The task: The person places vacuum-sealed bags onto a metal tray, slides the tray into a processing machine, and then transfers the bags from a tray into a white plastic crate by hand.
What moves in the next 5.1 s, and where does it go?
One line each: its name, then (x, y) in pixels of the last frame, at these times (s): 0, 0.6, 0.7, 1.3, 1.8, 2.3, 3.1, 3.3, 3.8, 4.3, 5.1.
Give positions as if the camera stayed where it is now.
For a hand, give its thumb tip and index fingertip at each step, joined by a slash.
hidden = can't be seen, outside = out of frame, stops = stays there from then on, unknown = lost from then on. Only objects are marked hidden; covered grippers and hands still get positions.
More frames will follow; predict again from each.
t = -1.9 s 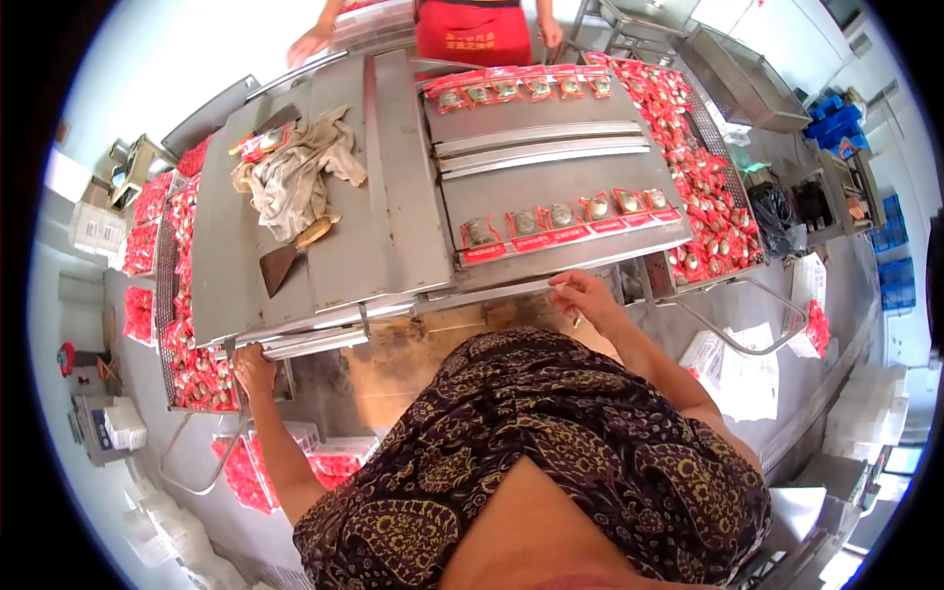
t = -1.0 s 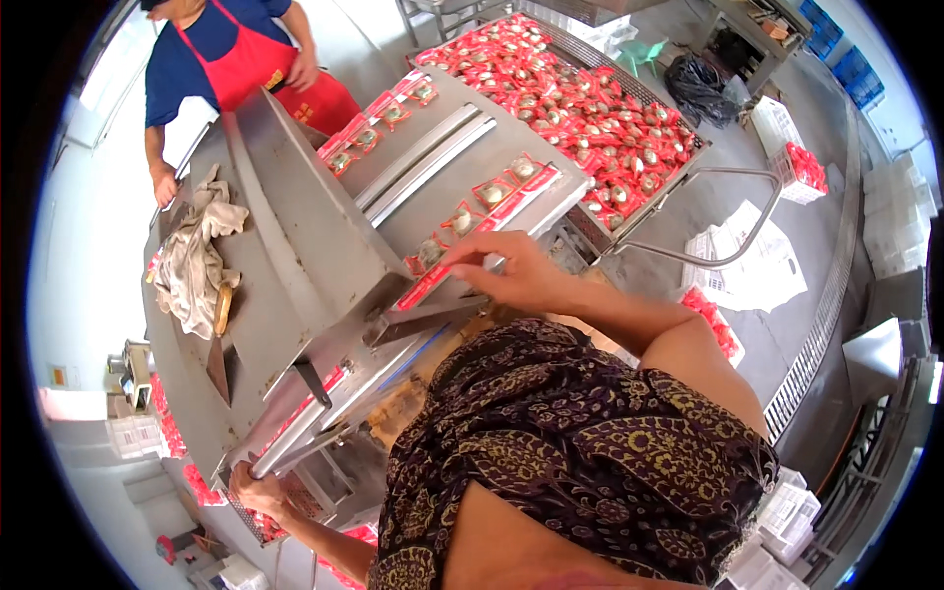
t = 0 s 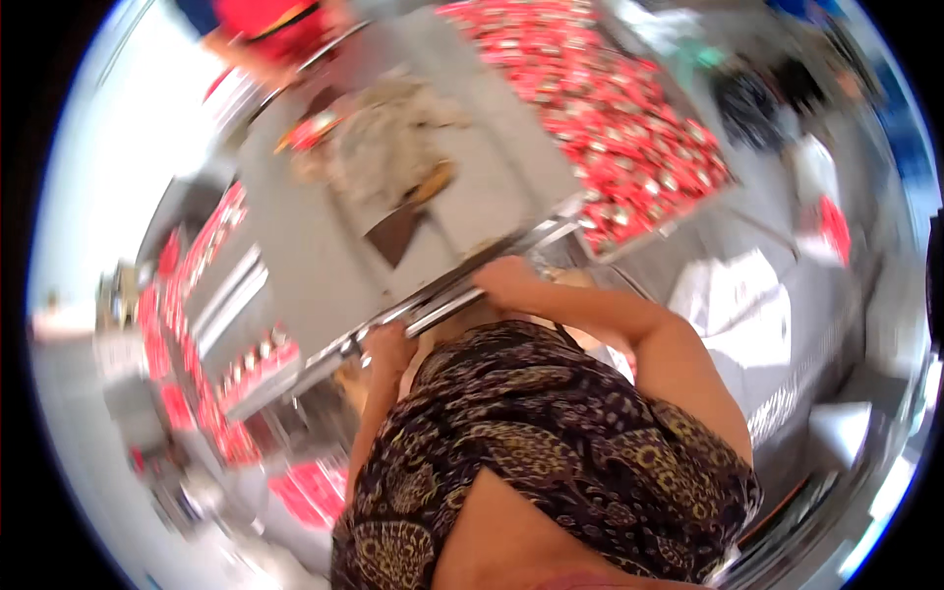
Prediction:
steel vacuum sealer lid: (406, 184) (341, 224) (334, 221) (311, 204) stops
bunch of sealed red egg packets: (258, 366) (258, 366) (258, 366) (266, 362) (302, 385) (272, 353) (230, 423) (227, 420) hidden hidden hidden
left hand: (413, 336)/(405, 330) (271, 447)/(265, 440) (262, 466)/(257, 460) (203, 469)/(198, 464) (204, 409)/(196, 395) (176, 388)/(180, 371) (172, 441)/(176, 438) (174, 438)/(178, 443) (193, 455)/(195, 459) (184, 411)/(185, 407) (237, 389)/(242, 391)
right hand: (492, 294)/(490, 287) (419, 371)/(419, 361) (365, 383)/(362, 371) (221, 395)/(222, 365) (199, 393)/(216, 376) (169, 376)/(177, 374) (166, 437)/(171, 431) (168, 434)/(172, 422) (183, 436)/(186, 433) (211, 433)/(212, 422) (342, 560)/(353, 572)

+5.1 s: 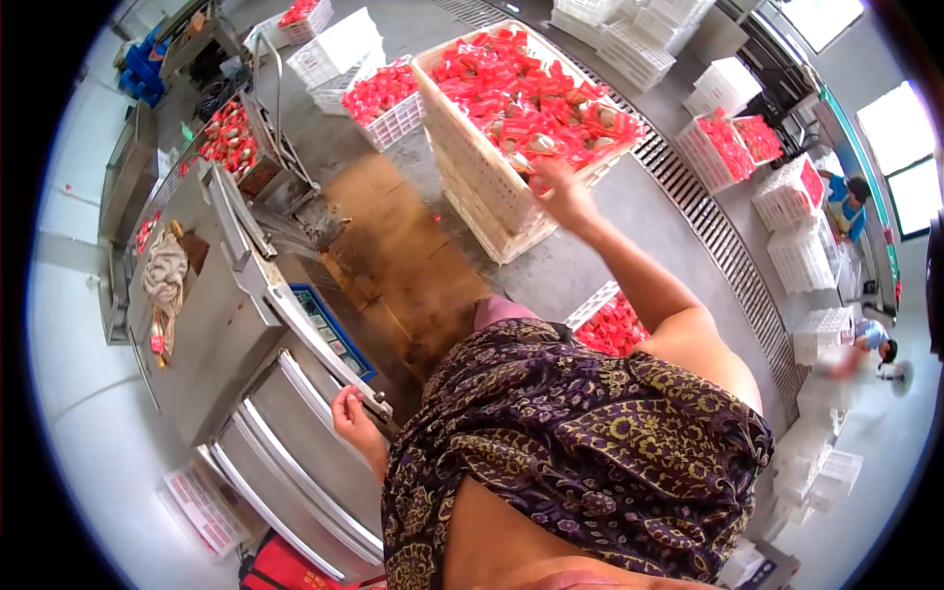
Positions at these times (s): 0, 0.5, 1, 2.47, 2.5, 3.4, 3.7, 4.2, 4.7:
red egg bag: hidden hidden hidden (593, 66) (590, 64) (328, 239) (342, 238) (334, 246) (351, 216)
red egg bag: hidden hidden hidden (599, 36) (592, 35) (273, 263) (279, 276) (261, 254) (261, 254)
red egg bag: hidden hidden hidden (605, 50) (601, 49) (269, 269) (277, 283) (257, 262) (257, 262)
red egg bag: hidden hidden hidden (539, 80) (532, 78) (273, 308) (254, 304) (199, 294) (189, 240)
red egg bag: hidden hidden hidden hidden hidden (264, 318) (247, 314) (192, 305) (182, 251)
red egg bag: hidden hidden hidden hidden hidden (257, 326) (239, 320) (181, 302) (171, 242)
left hand: (350, 397)/(352, 390) (356, 338)/(358, 332) (390, 256)/(393, 249) (531, 116)/(543, 109) (520, 116)/(532, 108) (319, 324)/(317, 321) (310, 311)/(307, 308) (282, 297)/(274, 303) (329, 217)/(333, 227)
right hand: (532, 196)/(537, 175) (620, 112)/(626, 107) (570, 80)/(577, 78) (619, 63)/(626, 64) (614, 61)/(621, 60) (308, 228)/(321, 225) (330, 234)/(336, 235) (327, 237)/(331, 227) (331, 203)/(336, 199)

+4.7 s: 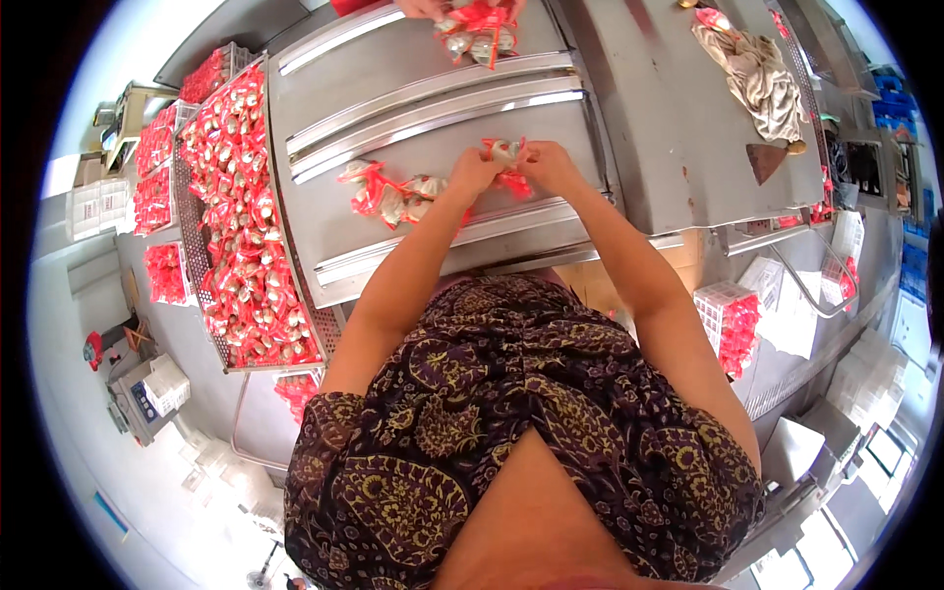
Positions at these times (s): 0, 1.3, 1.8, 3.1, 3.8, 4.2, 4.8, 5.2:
red egg bag: (507, 162) (531, 161) (551, 161) (545, 148) (532, 149) (534, 144) (537, 152) (537, 152)
red egg bag: (428, 187) (428, 187) (428, 187) (458, 148) (469, 159) stops
red egg bag: (422, 211) (422, 211) (422, 211) (422, 211) (422, 211) (373, 163) (395, 169) (414, 158)
left hand: (497, 162)/(488, 162) (517, 174)/(517, 159) (484, 190)/(483, 182) (447, 171)/(442, 173) (445, 191)/(434, 186) (385, 172)/(357, 172) (396, 178)/(394, 176) (401, 165)/(397, 157)
right hand: (514, 161)/(520, 160) (560, 173)/(562, 155) (551, 191)/(554, 185) (490, 151)/(488, 135) (526, 192)/(521, 184) (518, 175)/(518, 166) (424, 165)/(424, 158) (446, 155)/(444, 145)

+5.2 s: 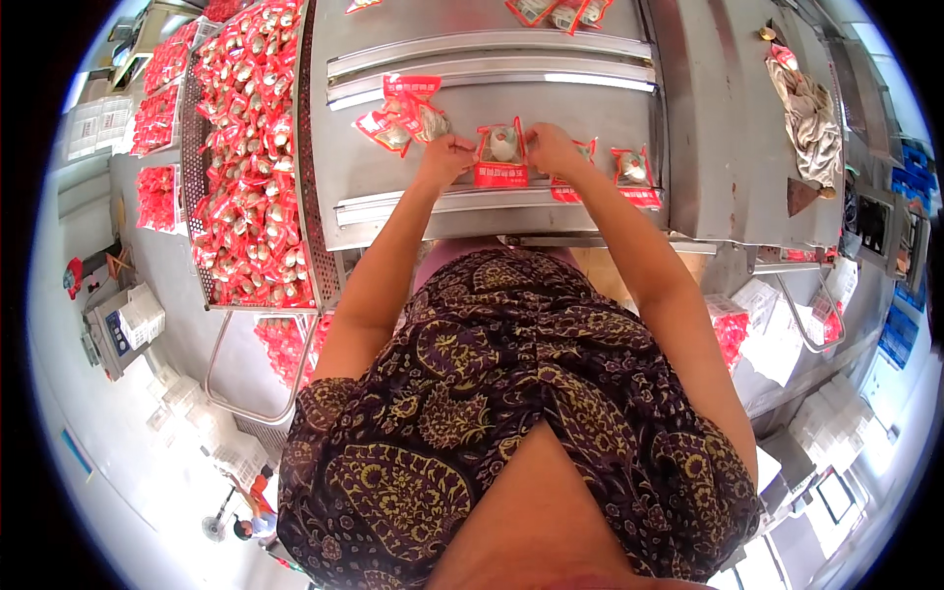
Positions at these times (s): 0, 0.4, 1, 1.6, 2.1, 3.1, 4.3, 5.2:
red egg bag: (501, 152) (509, 153) (504, 152) (518, 163) (526, 160) stops
red egg bag: (428, 122) (428, 122) (428, 122) (423, 122) (443, 152) (461, 171) (468, 165) (468, 165)
red egg bag: (386, 131) (386, 131) (386, 131) (386, 131) (386, 131) (381, 112) (409, 146) (415, 174)
left hand: (476, 156)/(471, 147) (480, 156)/(476, 144) (478, 168)/(477, 143) (429, 123)/(416, 125) (429, 171)/(430, 173) (419, 135)/(409, 122) (402, 159)/(400, 159) (410, 105)/(403, 91)
right hand: (525, 155)/(523, 144) (534, 157)/(533, 148) (532, 156)/(532, 141) (524, 192)/(529, 187) (474, 152)/(475, 153) (481, 207)/(483, 194) (444, 150)/(449, 127) (432, 217)/(437, 208)

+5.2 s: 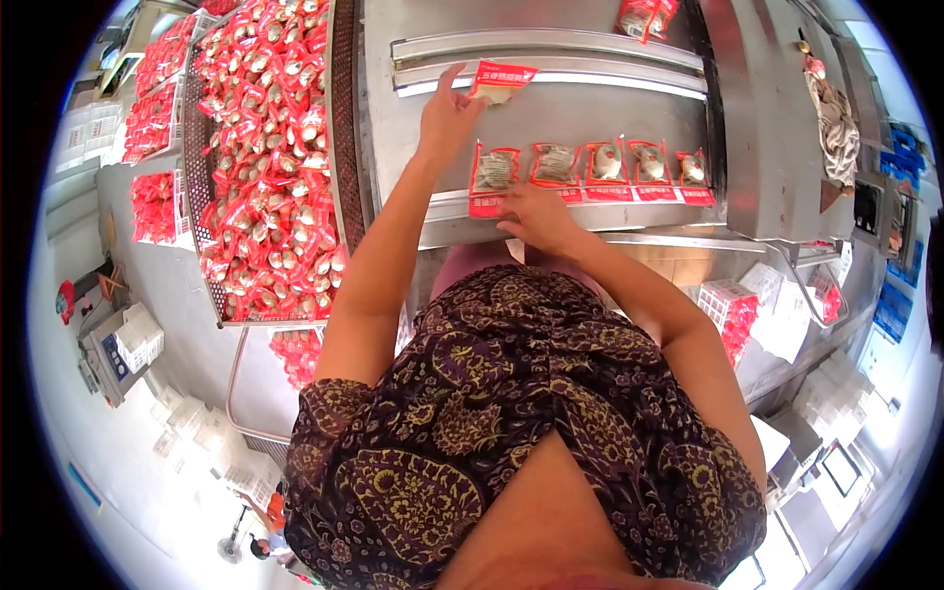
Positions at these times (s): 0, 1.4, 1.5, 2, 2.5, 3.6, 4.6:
red egg bag: (500, 83) (441, 161) (442, 160) (439, 161) (436, 175) (427, 177) (427, 177)
left hand: (479, 104)/(467, 88) (423, 171)/(422, 159) (423, 167)/(421, 155) (422, 171)/(420, 160) (423, 185)/(418, 182) (504, 214)/(506, 199) (567, 221)/(573, 208)
right hand: (504, 222)/(508, 213) (476, 169)/(477, 139) (474, 166)/(477, 143) (477, 156)/(474, 133) (457, 207)/(455, 188) (590, 206)/(590, 197) (666, 190)/(668, 184)

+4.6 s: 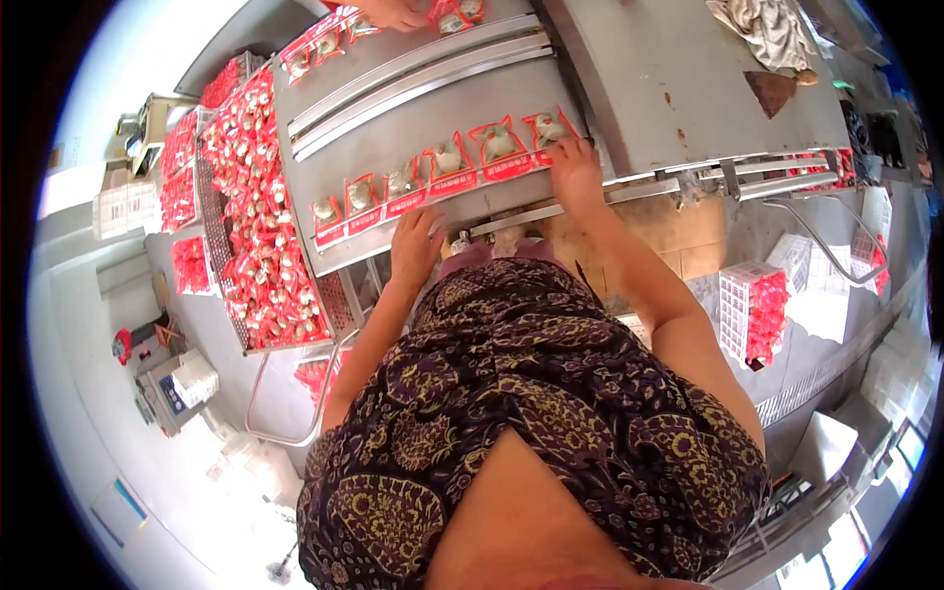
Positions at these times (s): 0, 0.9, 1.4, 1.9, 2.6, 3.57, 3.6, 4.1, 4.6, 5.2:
steel vacuum sealer lid: (693, 66) (693, 66) (693, 66) (693, 66) (693, 66) (693, 66) (693, 66) (693, 66) (706, 16) (706, 15)
left hand: (440, 226)/(440, 212) (432, 199)/(429, 191) (403, 217)/(395, 204) (390, 222)/(384, 211) (242, 317)/(184, 301) (376, 260)/(372, 275) (388, 264)/(383, 278) (431, 270)/(427, 276) (461, 305)/(456, 311) (466, 299)/(461, 306)
right hand: (550, 168)/(549, 160) (561, 171)/(555, 152) (571, 167)/(564, 143) (579, 163)/(576, 138) (574, 168)/(575, 142) (571, 214)/(572, 188) (572, 219)/(571, 194) (776, 188)/(774, 161) (789, 180)/(790, 162) (797, 175)/(793, 164)

